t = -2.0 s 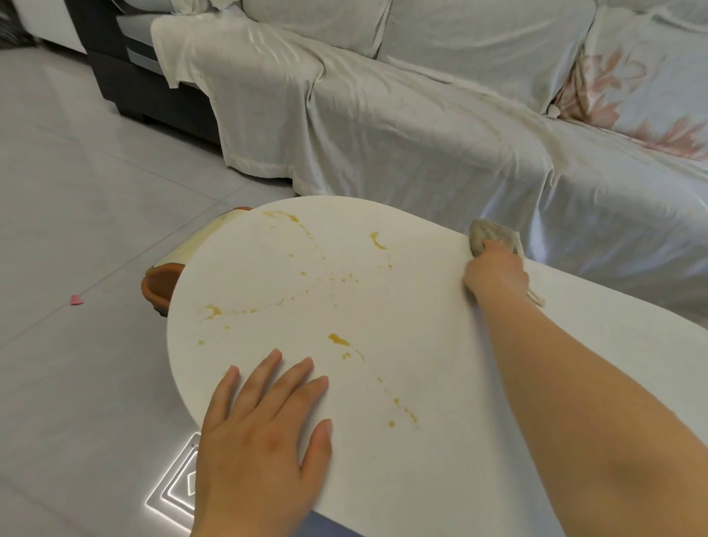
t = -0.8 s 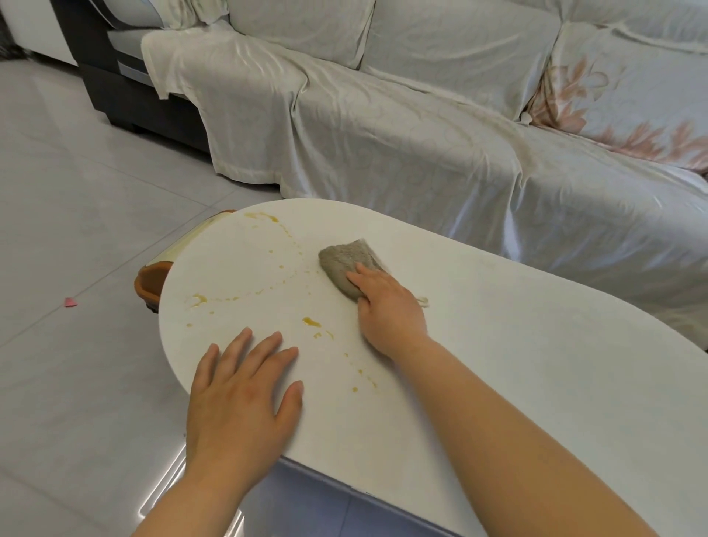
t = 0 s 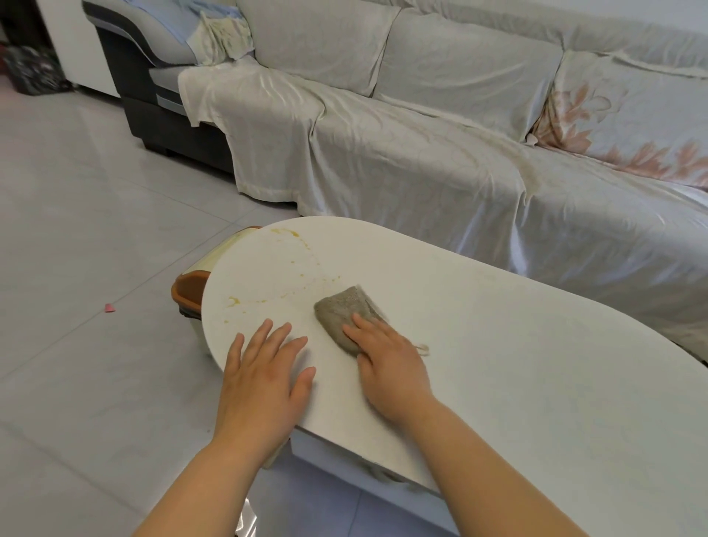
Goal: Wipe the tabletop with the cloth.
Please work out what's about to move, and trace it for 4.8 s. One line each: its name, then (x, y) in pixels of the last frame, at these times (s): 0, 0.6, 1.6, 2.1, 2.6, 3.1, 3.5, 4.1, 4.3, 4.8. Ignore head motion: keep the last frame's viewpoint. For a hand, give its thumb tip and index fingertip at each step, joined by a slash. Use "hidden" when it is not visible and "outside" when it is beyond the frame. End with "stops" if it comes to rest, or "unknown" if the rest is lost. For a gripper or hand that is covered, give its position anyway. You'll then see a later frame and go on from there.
grey folded cloth: (350, 318) (350, 319) (409, 359) (330, 399) (343, 365) (378, 277) (392, 243) (249, 236) (347, 226) (271, 255)
left hand: (311, 354)/(305, 321) (254, 377)/(236, 327) (260, 422)/(262, 365) (276, 407)/(273, 362) (294, 395)/(303, 364) (226, 331)/(204, 298) (222, 320)/(200, 292) (228, 310)/(203, 283) (218, 304)/(196, 282) (215, 327)/(200, 295)
right hand: (358, 348)/(339, 317) (350, 353)/(336, 311) (418, 394)/(398, 354) (366, 444)/(327, 400) (355, 408)/(334, 363) (377, 305)/(368, 274) (390, 266)/(388, 245) (273, 254)/(250, 236) (348, 247)/(339, 226) (294, 281)/(270, 258)

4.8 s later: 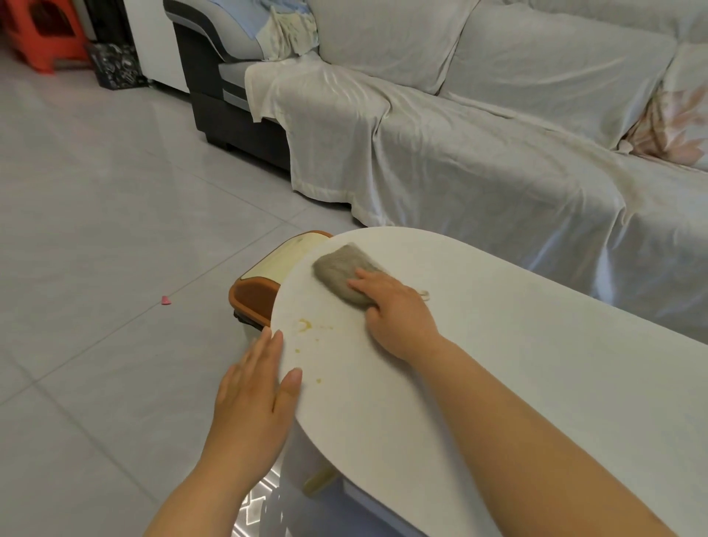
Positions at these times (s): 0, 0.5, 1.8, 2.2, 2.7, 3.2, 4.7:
grey folded cloth: (348, 272) (289, 341) (528, 360) (503, 422) (456, 472) (648, 489) outside
left hand: (288, 358)/(271, 317) (226, 373)/(214, 332) (314, 412)/(305, 354) (321, 416)/(305, 359) (326, 417)/(305, 362) (372, 446)/(370, 394) (438, 462)/(407, 403)
right hand: (373, 306)/(346, 276) (323, 382)/(280, 349) (527, 401)/(511, 350) (532, 479)/(494, 410) outside (618, 536)/(599, 458) outside

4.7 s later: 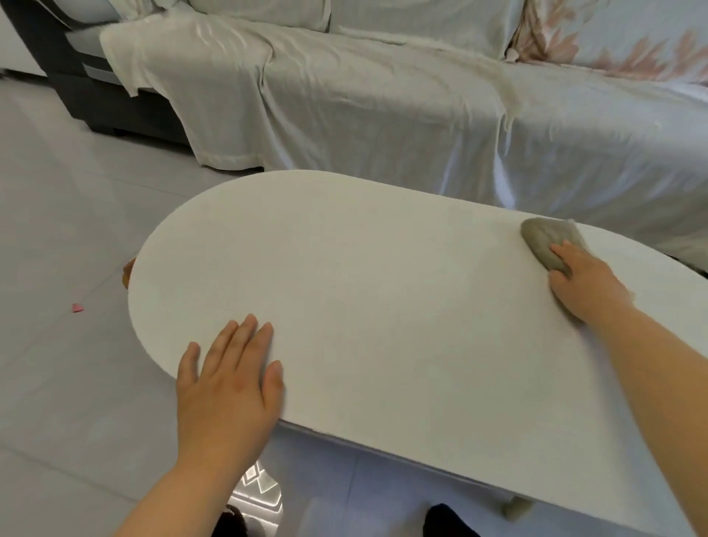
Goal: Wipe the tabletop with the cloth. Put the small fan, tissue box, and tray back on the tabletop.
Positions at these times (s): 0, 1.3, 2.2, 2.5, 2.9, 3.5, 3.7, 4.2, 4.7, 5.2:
grey folded cloth: (554, 244) outside outside stops
small beige bear-shaped fan: hidden hidden (355, 397) (355, 397) (355, 397) (346, 370) (346, 368) (322, 426) (337, 442) (345, 457)
dark green tissue pack: hidden hidden hidden (434, 407) (434, 407) (434, 407) (434, 407) (434, 407) (449, 361) (466, 411)
left hand: (275, 362)/(267, 326) (464, 379)/(453, 347) outside/(362, 476) outside/(253, 527) (276, 488)/(283, 468) (325, 427)/(325, 406) (322, 416)/(319, 402) (339, 431)/(335, 432) (349, 455)/(346, 451) (356, 480)/(337, 452)
right hand: (551, 272)/(550, 244) outside/(704, 338) outside outside/(421, 498) (364, 466)/(378, 431) (346, 391)/(382, 365) (343, 391)/(376, 370) (362, 436)/(384, 410) (418, 377)/(482, 366) (443, 440)/(503, 412)

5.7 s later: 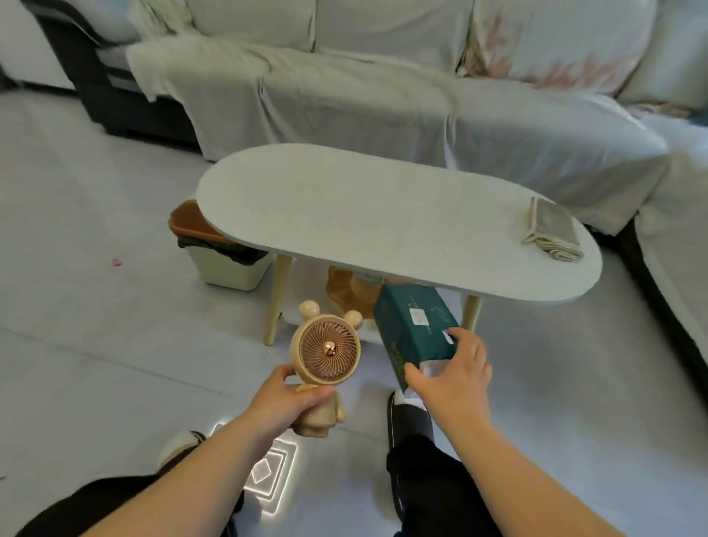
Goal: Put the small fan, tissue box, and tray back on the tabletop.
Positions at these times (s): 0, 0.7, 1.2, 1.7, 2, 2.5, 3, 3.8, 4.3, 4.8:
small beige bear-shaped fan: (325, 365) (348, 194) (352, 177) (353, 174) (343, 169) (251, 132) stops
dark green tissue pack: (418, 334) (469, 227) (473, 192) (476, 197) stops
left hand: (333, 385)/(309, 367) (364, 215)/(339, 202) (366, 193)/(341, 178) (367, 191)/(347, 179) (360, 185)/(350, 179) (268, 150)/(258, 151) (268, 144)/(246, 139) (266, 154)/(231, 144) (270, 260)/(268, 235) (270, 269)/(263, 234)
right hand: (407, 364)/(444, 327) (453, 248)/(498, 217) (453, 199)/(490, 178) (450, 203)/(488, 181) (384, 250)/(383, 221) (354, 206)/(362, 192) (353, 205)/(361, 189) (358, 207)/(362, 195) (369, 318)/(360, 301) (355, 330)/(361, 302)

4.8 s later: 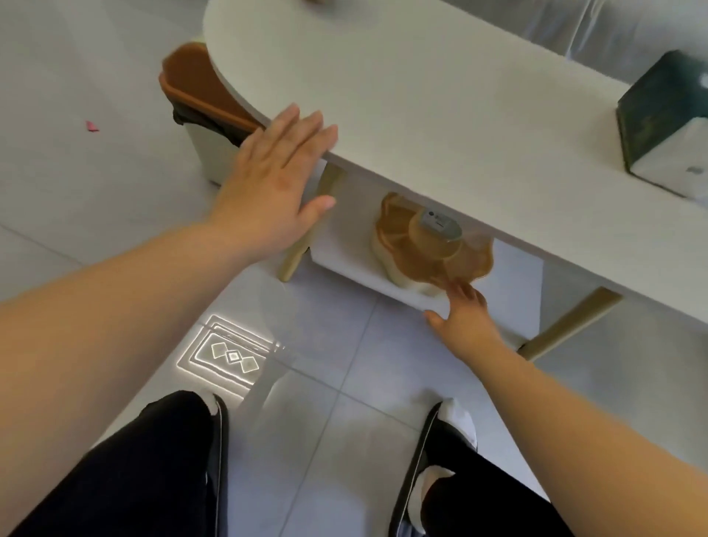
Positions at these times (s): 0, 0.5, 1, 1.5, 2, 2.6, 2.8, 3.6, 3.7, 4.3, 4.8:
amber flower-shaped lidded tray: (431, 244) (431, 244) (431, 244) (431, 244) (442, 254) (445, 268) (434, 281) (430, 353) (430, 380) outside outside
pale green cotton swab container: (439, 224) (439, 224) (439, 224) (439, 224) (439, 224) (443, 243) (437, 254) (435, 296) (433, 312) (568, 299) (674, 89)
left hand: (328, 194)/(326, 124) (330, 196)/(326, 124) (331, 258)/(321, 232) (366, 303)/(367, 311) (367, 300)/(366, 308) (409, 288)/(404, 306) (392, 305)/(389, 315) (359, 383)/(358, 386) (352, 407)/(351, 409) (369, 476)/(359, 499) (459, 254)/(448, 297)
right hand: (423, 306)/(437, 266) (398, 302)/(415, 262) (418, 299)/(435, 274) (443, 274)/(428, 307) (434, 289)/(412, 304) (439, 309)/(429, 318) (466, 310)/(447, 319) (464, 379)/(455, 376) (468, 396)/(459, 395) (586, 457)/(565, 457) (648, 308)/(622, 316)

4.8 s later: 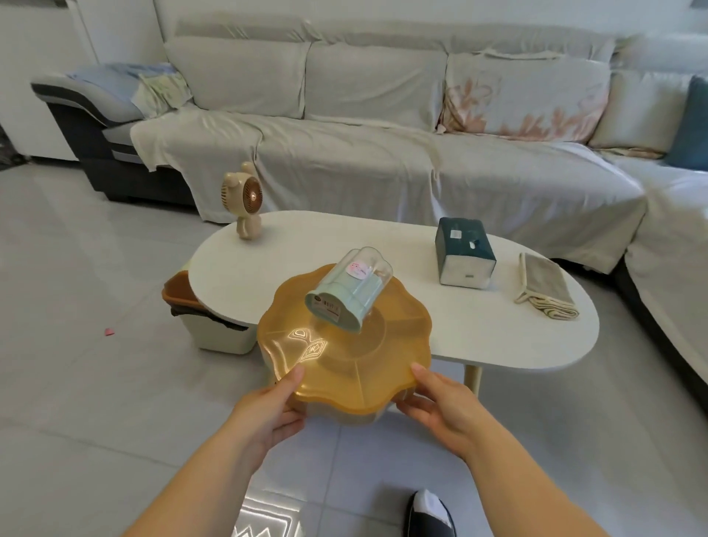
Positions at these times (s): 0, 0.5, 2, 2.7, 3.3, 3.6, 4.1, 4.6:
amber flower-shaped lidded tray: (345, 341) (360, 307) (367, 261) (371, 254) stops
pale green cotton swab container: (350, 288) (364, 261) (369, 225) (375, 218) (354, 228) (303, 244) (262, 262) (228, 240)
left hand: (303, 365)/(307, 387) (314, 313)/(318, 332) (348, 245)/(324, 225) (381, 230)/(351, 199) (357, 249)/(338, 207) (303, 245)/(292, 234) (261, 276)/(247, 251) (234, 254)/(216, 245)
right hand: (407, 366)/(398, 373) (405, 328)/(402, 351) (399, 248)/(423, 240) (397, 208)/(399, 203) (356, 215)/(370, 210) (296, 236)/(311, 208) (274, 278)/(282, 251) (283, 284)/(282, 265)

